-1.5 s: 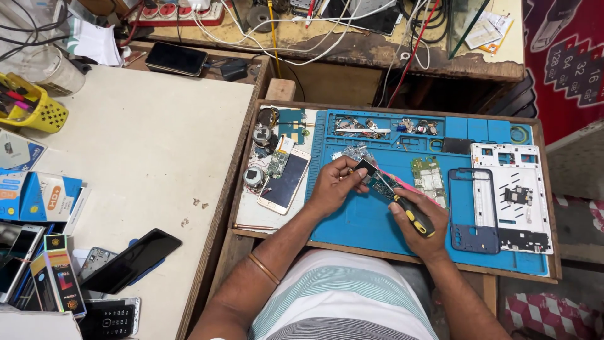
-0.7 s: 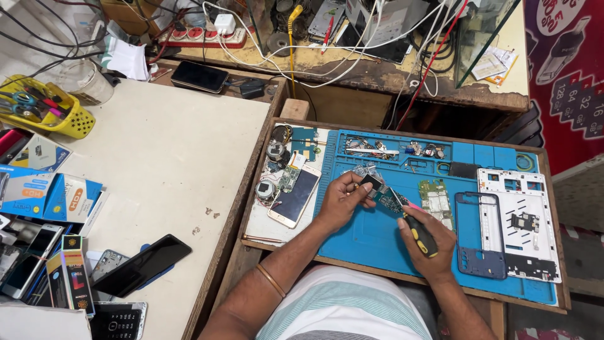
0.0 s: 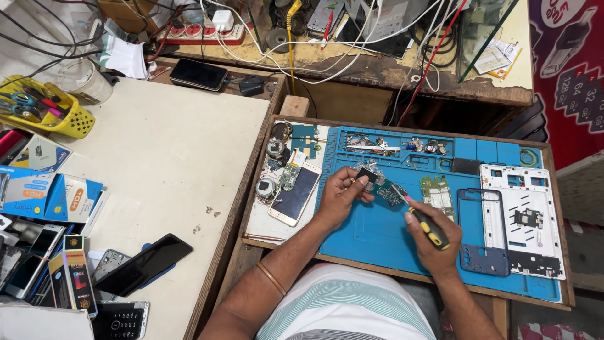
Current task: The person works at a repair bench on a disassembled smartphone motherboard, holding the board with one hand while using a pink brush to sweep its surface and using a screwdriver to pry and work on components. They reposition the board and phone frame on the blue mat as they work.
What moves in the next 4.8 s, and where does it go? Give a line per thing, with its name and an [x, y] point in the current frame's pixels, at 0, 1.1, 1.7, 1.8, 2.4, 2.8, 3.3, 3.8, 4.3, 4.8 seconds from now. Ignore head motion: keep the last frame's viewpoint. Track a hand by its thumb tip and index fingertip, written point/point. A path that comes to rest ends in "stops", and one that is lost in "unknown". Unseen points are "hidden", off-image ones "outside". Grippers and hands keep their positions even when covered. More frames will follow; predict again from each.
black and yellow screwdriver: [422, 222] [413, 223] [420, 223] [420, 222] [431, 218] [431, 219] [437, 220] [421, 222] [418, 227] [416, 229]
right hand: [408, 217]/[411, 203] [399, 223]/[405, 210] [407, 222]/[412, 211] [408, 221]/[413, 211] [419, 216]/[423, 206] [418, 216]/[424, 207] [427, 213]/[431, 206] [408, 220]/[414, 208] [407, 223]/[408, 215] [403, 226]/[404, 217]

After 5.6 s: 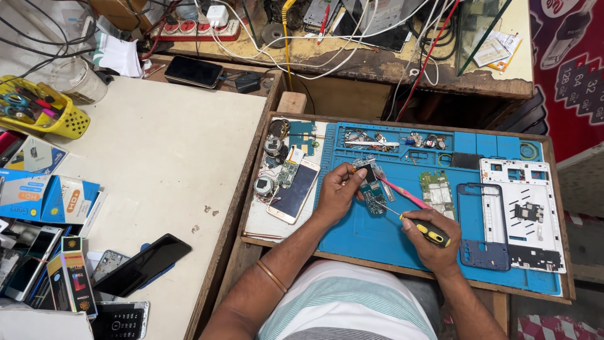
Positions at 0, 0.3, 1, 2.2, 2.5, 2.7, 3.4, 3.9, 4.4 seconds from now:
left hand: [363, 172]/[362, 180] [362, 172]/[362, 179] [361, 171]/[362, 178] [359, 169]/[360, 178] [369, 179]/[371, 185] [373, 182]/[374, 188] [372, 181]/[373, 188] [367, 175]/[368, 182] [363, 172]/[366, 178]
right hand: [406, 222]/[406, 216] [405, 223]/[405, 217] [408, 220]/[407, 215] [414, 219]/[415, 214] [410, 216]/[415, 205] [408, 217]/[411, 206] [403, 220]/[405, 211] [403, 223]/[405, 215] [403, 226]/[404, 217]

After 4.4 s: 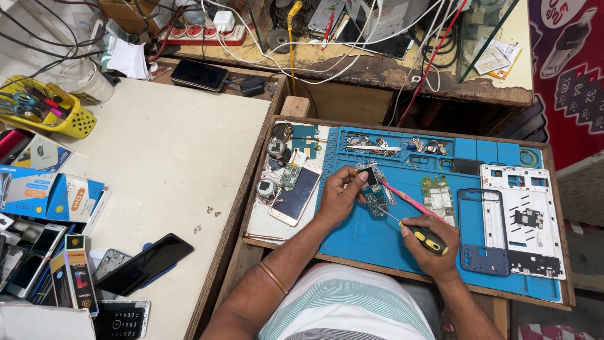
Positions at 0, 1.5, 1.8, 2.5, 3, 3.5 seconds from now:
dark green smartphone motherboard: [374, 193] [378, 204] [376, 198] [381, 197] [395, 198] [395, 197]
black and yellow screwdriver: [417, 233] [416, 228] [419, 231] [412, 223] [433, 213] [435, 213]
left hand: [365, 176]/[367, 182] [373, 184]/[374, 190] [369, 180]/[370, 185] [368, 179]/[370, 185] [375, 190]/[379, 189] [376, 191]/[381, 184]
right hand: [404, 230]/[405, 222] [403, 225]/[404, 215] [407, 227]/[408, 218] [394, 226]/[398, 208] [418, 209]/[424, 198] [419, 209]/[425, 198]

